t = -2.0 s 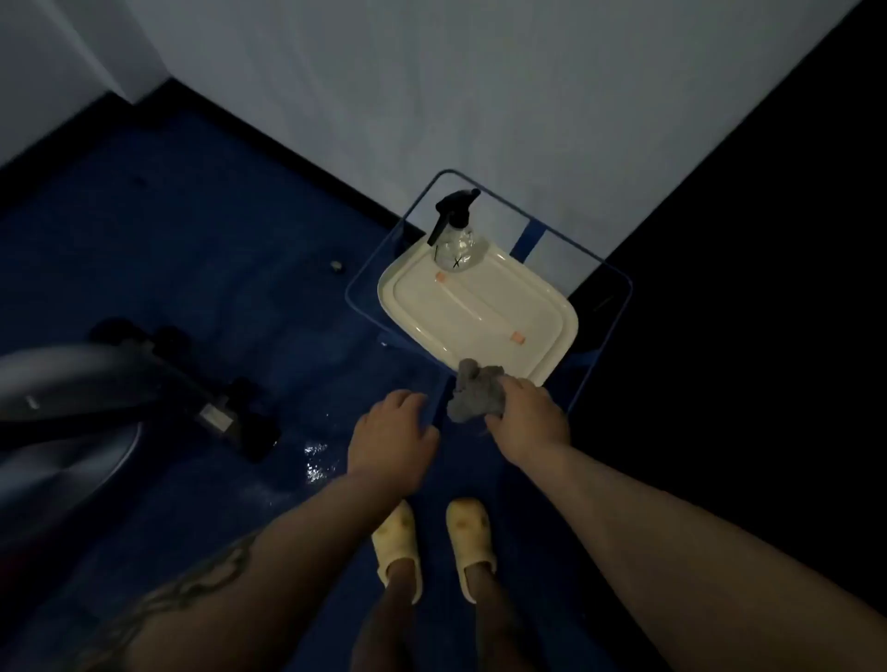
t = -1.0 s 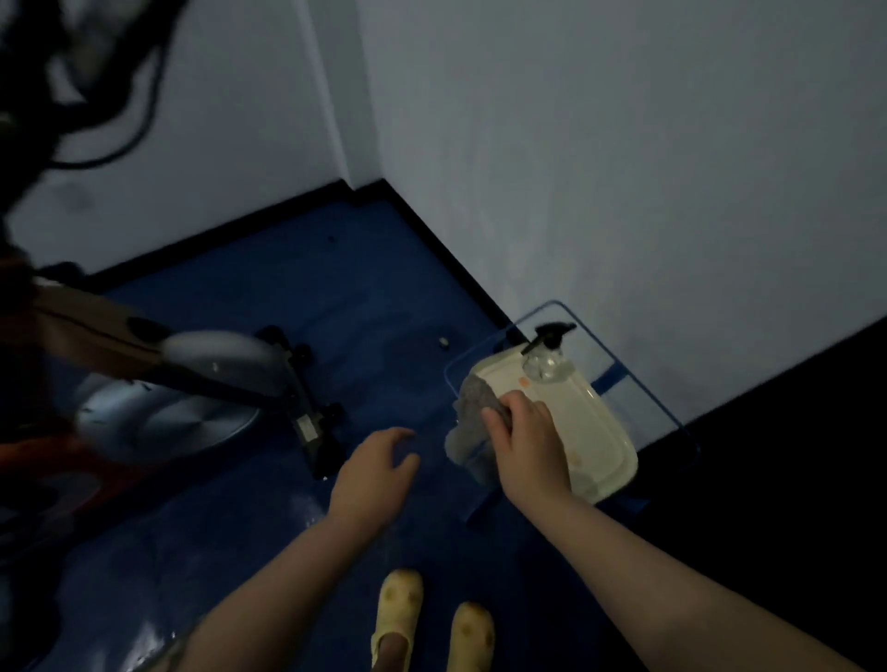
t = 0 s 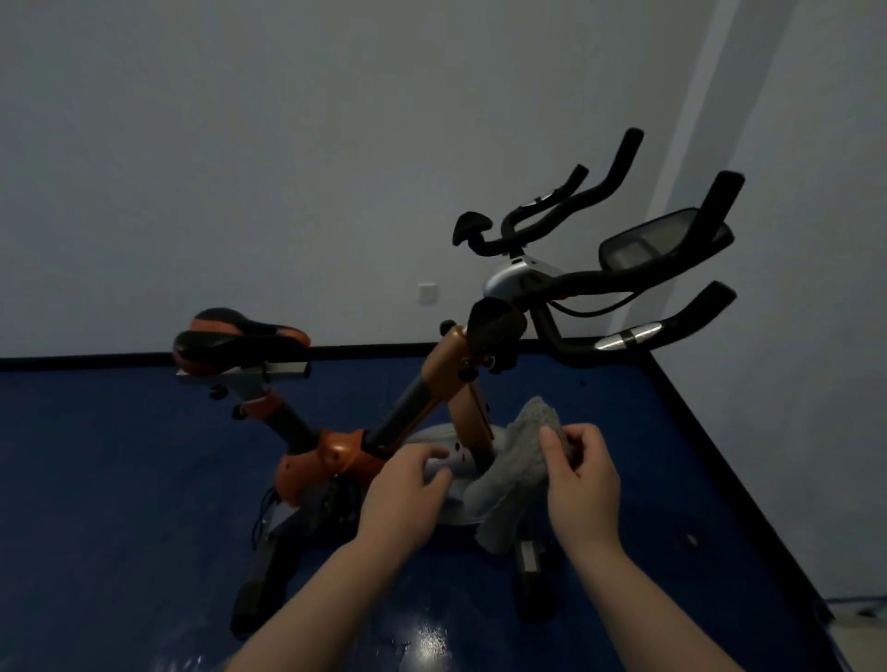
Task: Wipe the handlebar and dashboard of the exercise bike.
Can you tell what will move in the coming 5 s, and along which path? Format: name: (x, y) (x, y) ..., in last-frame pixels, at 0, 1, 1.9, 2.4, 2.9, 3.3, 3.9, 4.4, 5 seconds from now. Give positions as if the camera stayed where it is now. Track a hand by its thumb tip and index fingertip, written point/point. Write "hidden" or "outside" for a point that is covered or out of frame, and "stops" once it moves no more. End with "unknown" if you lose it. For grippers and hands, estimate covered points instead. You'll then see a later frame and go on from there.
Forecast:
gray cleaning cloth: (516, 471) (492, 300) (491, 315) (507, 307) (502, 320) (488, 329) (488, 302) (477, 330) (492, 304)
left hand: (450, 463)/(452, 444) (466, 295)/(479, 295) (479, 303)/(492, 297) (479, 304)/(490, 296) (476, 298)/(490, 294) (476, 300)/(486, 292) (471, 307)/(483, 311) (470, 300)/(485, 316) (476, 304)/(492, 294)
right hand: (546, 429)/(547, 441) (476, 307)/(488, 310) (482, 315)/(496, 313) (503, 302)/(511, 301) (498, 317)/(506, 314) (481, 330)/(494, 324) (481, 301)/(493, 298) (462, 337)/(471, 328) (480, 306)/(489, 299)

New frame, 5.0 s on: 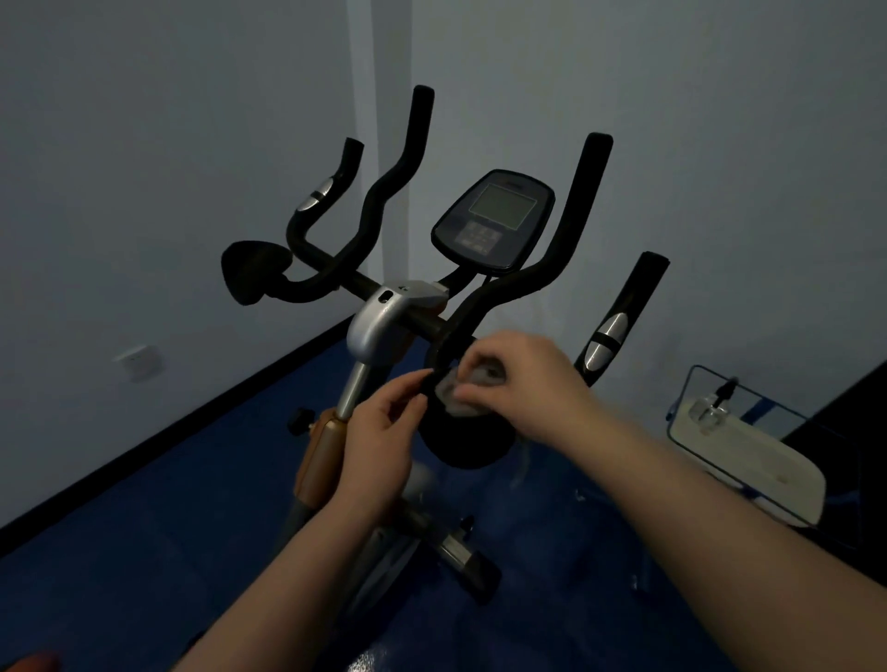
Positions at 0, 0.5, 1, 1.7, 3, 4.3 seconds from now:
gray cleaning cloth: (466, 388) (454, 400) (474, 424) (488, 390) (501, 402) (481, 408)
right hand: (447, 399)/(456, 384) (427, 417)/(436, 396) (452, 437)/(457, 421) (467, 393)/(476, 381) (489, 394)/(496, 387) (465, 402)/(470, 390)

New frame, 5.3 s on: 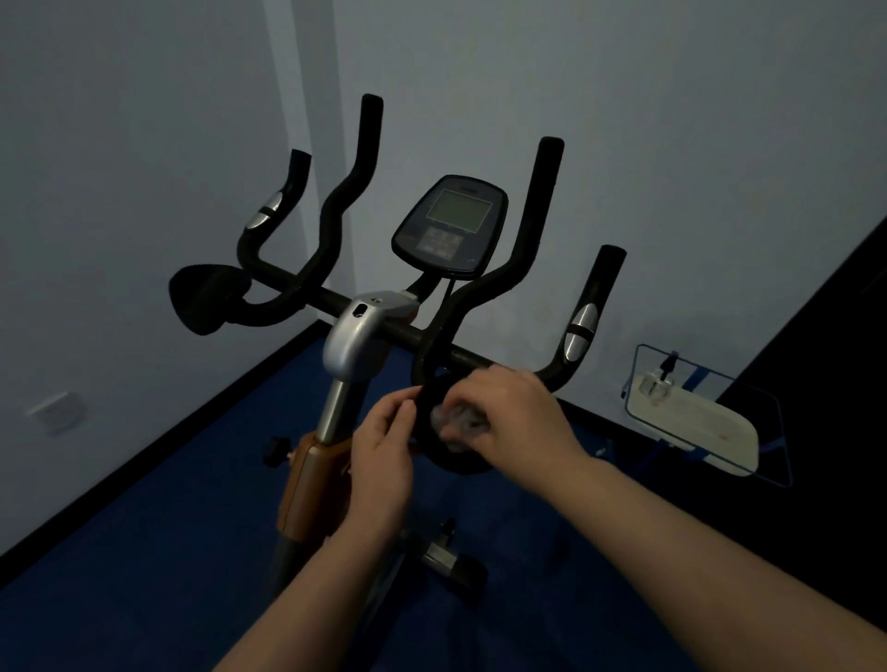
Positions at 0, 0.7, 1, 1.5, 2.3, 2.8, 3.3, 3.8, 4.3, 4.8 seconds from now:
gray cleaning cloth: (457, 423) (538, 384) (513, 410) (473, 374) (574, 391) (571, 362) (579, 315) (598, 296) (583, 279) (538, 318)
left hand: (409, 403)/(429, 390) (454, 359)/(452, 348) (450, 359)/(442, 355) (447, 361)/(443, 359) (471, 358)/(471, 357) (504, 341)/(508, 343) (505, 340)/(511, 345) (503, 342)/(510, 344) (502, 341)/(509, 345) (504, 334)/(507, 342)
right hand: (439, 435)/(444, 408) (537, 371)/(533, 366) (460, 346)/(470, 352) (464, 354)/(467, 355) (563, 356)/(543, 352) (579, 313)/(563, 309) (574, 303)/(570, 299) (590, 240)/(583, 244) (629, 242)/(610, 243) (552, 312)/(542, 305)

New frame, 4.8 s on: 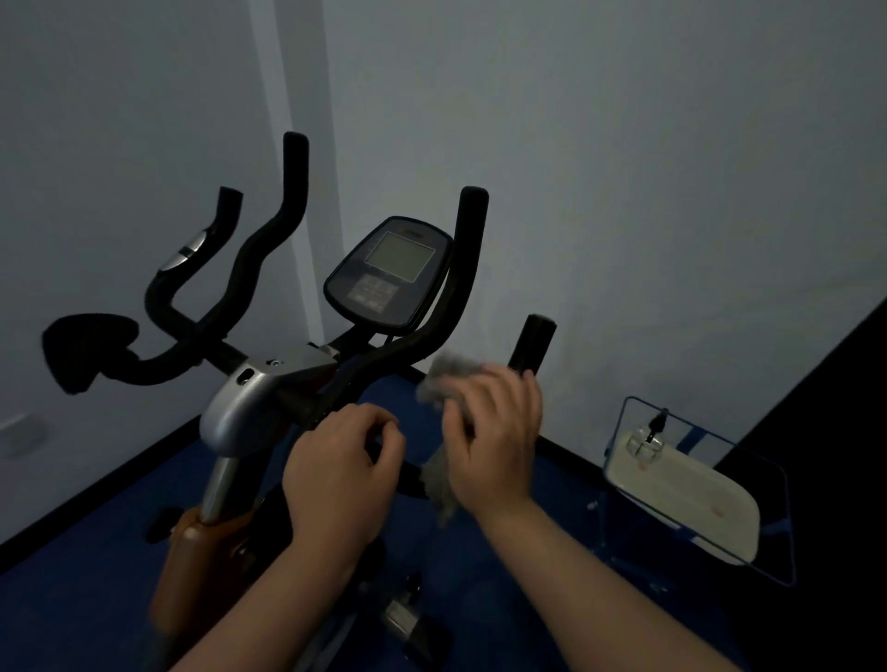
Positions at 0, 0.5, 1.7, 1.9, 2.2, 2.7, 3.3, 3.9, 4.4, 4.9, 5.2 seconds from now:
gray cleaning cloth: (443, 402) (367, 450) (366, 457) (383, 460) (363, 452) (453, 428) (484, 376) (533, 405) (523, 325) (462, 462) (457, 471)
left hand: (391, 424)/(397, 433) (307, 467)/(314, 469) (311, 467)/(319, 465) (310, 468)/(321, 465) (317, 475)/(332, 466) (398, 438)/(407, 444) (402, 439)/(407, 446) (403, 441)/(404, 447) (402, 437)/(404, 442) (394, 434)/(398, 439) (345, 449)/(351, 451)
right hand: (458, 397)/(452, 384) (367, 474)/(369, 409) (342, 440)/(372, 444) (375, 471)/(386, 440) (357, 461)/(361, 418) (467, 447)/(451, 437) (483, 391)/(484, 389) (493, 354)/(510, 353) (556, 308)/(557, 294) (465, 393)/(469, 420) (451, 487)/(456, 448)

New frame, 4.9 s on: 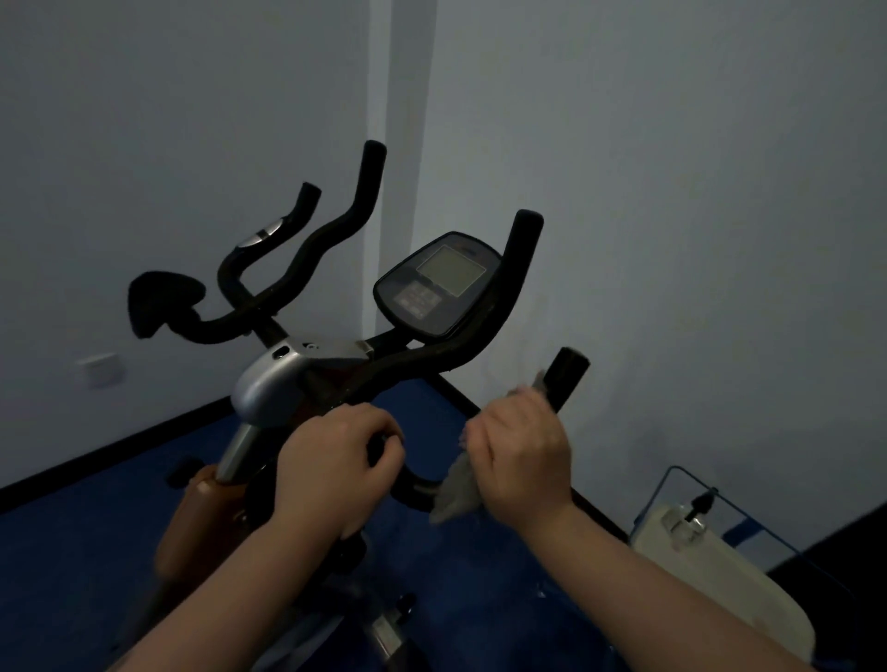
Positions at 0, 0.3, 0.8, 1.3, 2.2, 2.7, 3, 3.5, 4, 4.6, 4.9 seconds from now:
gray cleaning cloth: (462, 482) (454, 490) (387, 471) (370, 446) (307, 398) (308, 413) (296, 418) (350, 404) (391, 380) (347, 381) (396, 373)
left hand: (397, 435)/(403, 442) (348, 438)/(356, 443) (296, 433)/(312, 431) (297, 432)/(304, 437) (315, 440)/(292, 446) (234, 451)/(269, 462) (238, 444)/(274, 459) (279, 393)/(290, 402) (289, 405)/(298, 411) (279, 412)/(293, 414) (273, 412)/(291, 412)
right hand: (478, 411)/(479, 441) (445, 504)/(459, 467) (371, 477)/(395, 455) (354, 443)/(374, 435) (297, 427)/(298, 411) (295, 439)/(292, 432) (277, 440)/(281, 430) (322, 402)/(323, 394) (378, 346)/(389, 345) (327, 380)/(340, 375) (375, 339)/(386, 337)

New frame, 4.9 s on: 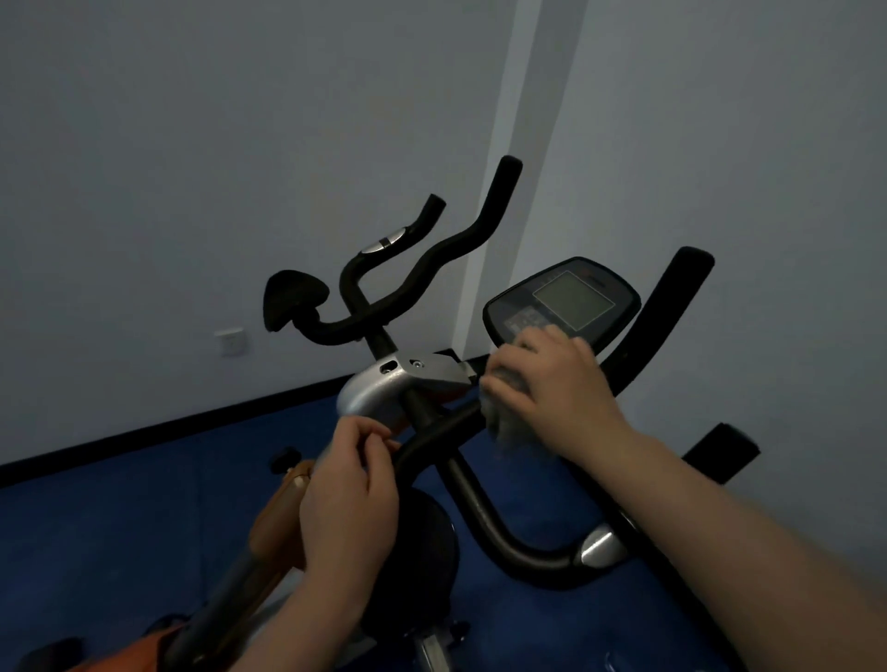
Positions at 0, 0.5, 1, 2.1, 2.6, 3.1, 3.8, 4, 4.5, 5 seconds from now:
gray cleaning cloth: (504, 413) (466, 386) (525, 391) (496, 422) (537, 385) (486, 411) (599, 464) (678, 320) (653, 304) (597, 370)
left hand: (377, 434)/(394, 439) (394, 436)/(404, 437) (415, 436)/(424, 434) (436, 418)/(452, 406) (414, 421)/(430, 414) (417, 421)/(435, 415) (493, 386)/(507, 376) (552, 372)/(563, 374) (551, 379)/(558, 390) (532, 370)/(519, 400)
right hand: (488, 373)/(497, 370) (448, 377)/(459, 375) (500, 393)/(538, 373) (497, 417)/(508, 392) (553, 370)/(564, 350) (493, 422)/(490, 387) (604, 437)/(584, 409) (704, 308)/(706, 281) (680, 291)/(677, 273) (615, 365)/(611, 349)

